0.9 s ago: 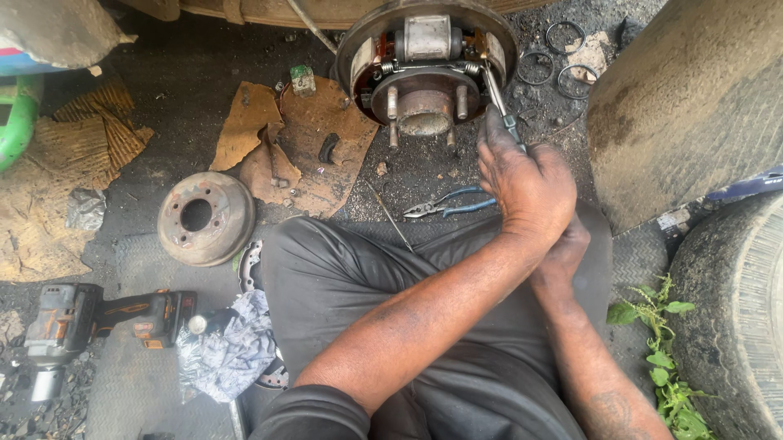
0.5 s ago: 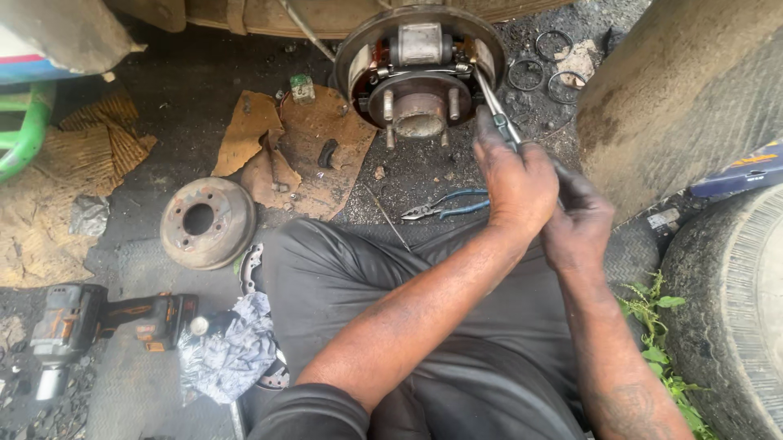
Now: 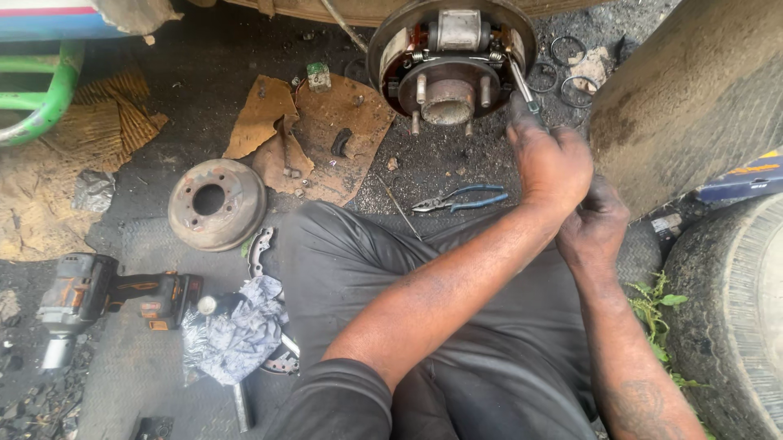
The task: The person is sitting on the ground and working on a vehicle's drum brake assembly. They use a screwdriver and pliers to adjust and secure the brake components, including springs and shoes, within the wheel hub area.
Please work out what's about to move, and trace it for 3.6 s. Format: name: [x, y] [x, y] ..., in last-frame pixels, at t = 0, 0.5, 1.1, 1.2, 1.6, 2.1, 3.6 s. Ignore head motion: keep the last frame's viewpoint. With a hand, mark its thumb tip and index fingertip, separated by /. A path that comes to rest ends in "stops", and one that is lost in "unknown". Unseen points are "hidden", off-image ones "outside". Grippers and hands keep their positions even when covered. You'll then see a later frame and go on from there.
needle-nose pliers with dark handles: [532, 106] [529, 104] [525, 99] [525, 100] [524, 104] [506, 115] [559, 110]
green-handled screwdriver: hidden hidden hidden hidden hidden [535, 177] [521, 111]
left hand: [563, 132]/[514, 96] [561, 130]/[512, 94] [561, 127]/[507, 95] [560, 126]/[508, 94] [555, 122]/[509, 94] [499, 101]/[505, 87] [585, 152]/[598, 122]
right hand: [555, 188]/[569, 179] [554, 190]/[562, 180] [536, 200]/[548, 190] [534, 199]/[547, 191] [522, 202]/[536, 197] [530, 189]/[545, 170] [539, 186]/[546, 182]

